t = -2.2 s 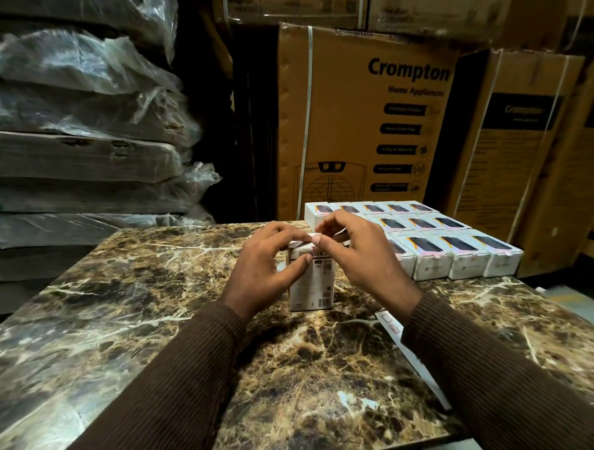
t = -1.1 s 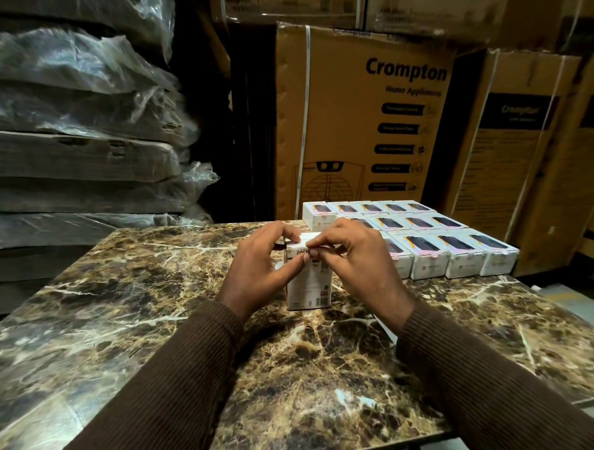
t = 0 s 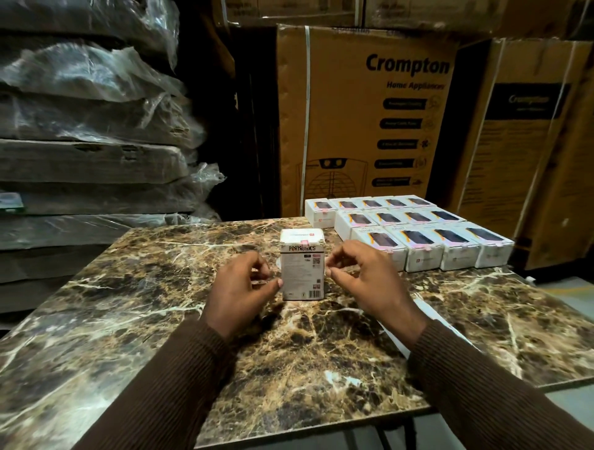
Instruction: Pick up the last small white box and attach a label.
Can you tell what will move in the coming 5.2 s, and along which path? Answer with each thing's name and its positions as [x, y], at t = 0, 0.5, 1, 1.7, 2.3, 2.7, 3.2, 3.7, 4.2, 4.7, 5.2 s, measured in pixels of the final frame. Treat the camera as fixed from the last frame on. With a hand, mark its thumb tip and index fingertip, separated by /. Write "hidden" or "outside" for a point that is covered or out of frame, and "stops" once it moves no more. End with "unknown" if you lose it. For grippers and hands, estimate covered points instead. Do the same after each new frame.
small white product box: [303, 265] [307, 258] [311, 278] [319, 254] [314, 269] stops
left hand: [275, 278]/[263, 273] [291, 275]/[289, 264] [295, 287]/[282, 273] [305, 270]/[305, 251] [297, 254]/[298, 237] [331, 279]/[333, 262] [391, 310]/[391, 305] [389, 315]/[387, 311] [390, 314]/[381, 305] [388, 313]/[383, 310] [388, 314]/[384, 312]
right hand: [330, 268]/[332, 265] [329, 268]/[323, 251] [338, 269]/[335, 268] [344, 266]/[334, 234] [340, 249]/[329, 235] [370, 238]/[360, 234] [424, 318]/[416, 308] [410, 316]/[402, 313] [400, 311]/[396, 308] [401, 309]/[395, 308] [425, 299]/[406, 297]

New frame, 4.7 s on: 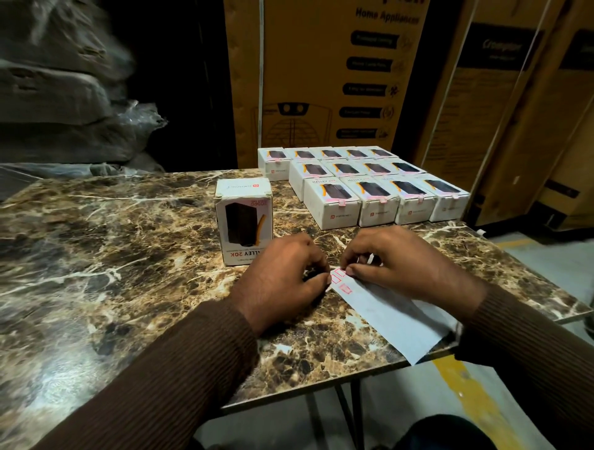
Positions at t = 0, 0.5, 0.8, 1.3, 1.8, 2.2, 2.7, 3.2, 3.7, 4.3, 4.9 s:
left hand: [332, 271]/[328, 268] [332, 273]/[329, 270] [332, 273]/[330, 272] [314, 265]/[322, 253] [314, 283]/[341, 276] [320, 284]/[345, 274] [321, 288]/[343, 277] stops
right hand: [348, 267]/[342, 266] [374, 255]/[354, 253] [344, 256]/[339, 258] [343, 267]/[339, 265] [332, 269]/[331, 266] [331, 270]/[331, 265] [329, 277]/[333, 271] [333, 269]/[334, 272] [329, 272]/[334, 273] [326, 268]/[333, 271] [343, 264]/[333, 267]

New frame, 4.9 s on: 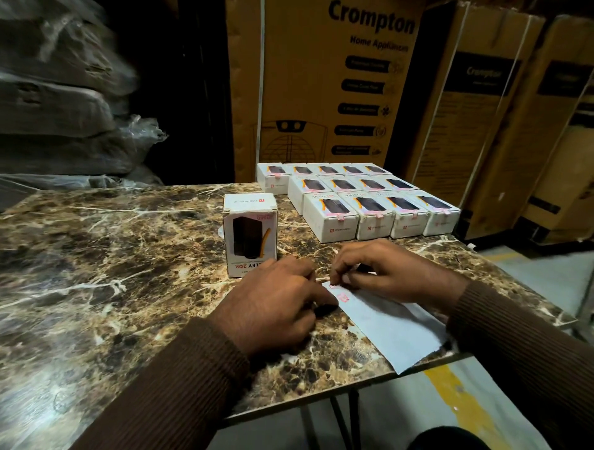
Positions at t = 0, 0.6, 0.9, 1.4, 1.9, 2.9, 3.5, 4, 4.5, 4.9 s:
small pink-printed label sticker: hidden hidden hidden hidden hidden [333, 275] [336, 260] [330, 223] [247, 205] [250, 209]
left hand: [322, 301]/[347, 288] [330, 310]/[356, 296] [329, 311]/[356, 294] [323, 309]/[350, 293] [324, 325]/[345, 302] [320, 327]/[343, 304] [323, 321]/[347, 298] [306, 275]/[313, 259] [238, 209]/[238, 199] [239, 210]/[239, 204]
right hand: [344, 276]/[334, 279] [333, 282]/[334, 278] [330, 280]/[335, 274] [341, 273]/[334, 276] [335, 280]/[335, 281] [330, 269]/[335, 275] [343, 255]/[340, 259] [330, 223]/[333, 229] [253, 199]/[260, 199] [258, 209]/[261, 206]

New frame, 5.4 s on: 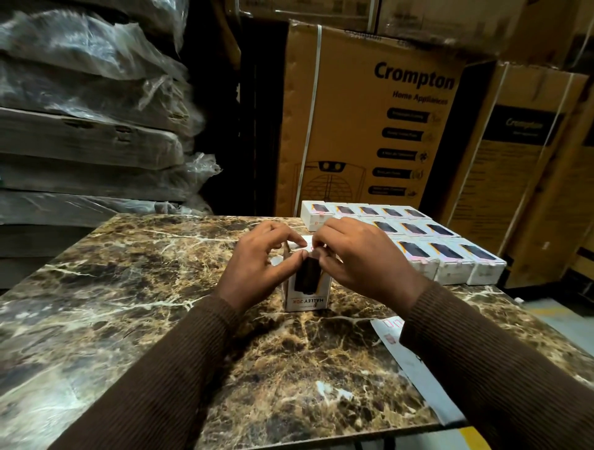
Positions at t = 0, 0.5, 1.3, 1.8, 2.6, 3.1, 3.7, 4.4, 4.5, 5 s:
small white product box: [307, 275] [307, 274] [306, 274] [308, 274] [308, 274] [307, 270] [315, 293] [296, 293] [300, 292] [315, 289]
small pink-printed label sticker: [312, 251] [314, 252] [313, 253] [314, 250] [314, 252] [313, 245] [297, 263] [307, 282] [309, 285] [316, 298]
left hand: [303, 251]/[301, 244] [303, 250]/[302, 245] [303, 250]/[301, 245] [304, 249]/[303, 243] [303, 250]/[303, 242] [301, 292]/[297, 285] [306, 288]/[317, 282] [307, 262]/[311, 263] [298, 262]/[296, 264] [298, 282]/[290, 277]
right hand: [319, 249]/[322, 248] [319, 249]/[318, 250] [317, 250]/[320, 251] [318, 248]/[316, 241] [319, 253]/[316, 248] [326, 283]/[327, 276] [330, 274]/[316, 267] [320, 294]/[314, 281] [331, 283]/[321, 274] [343, 274]/[339, 270]

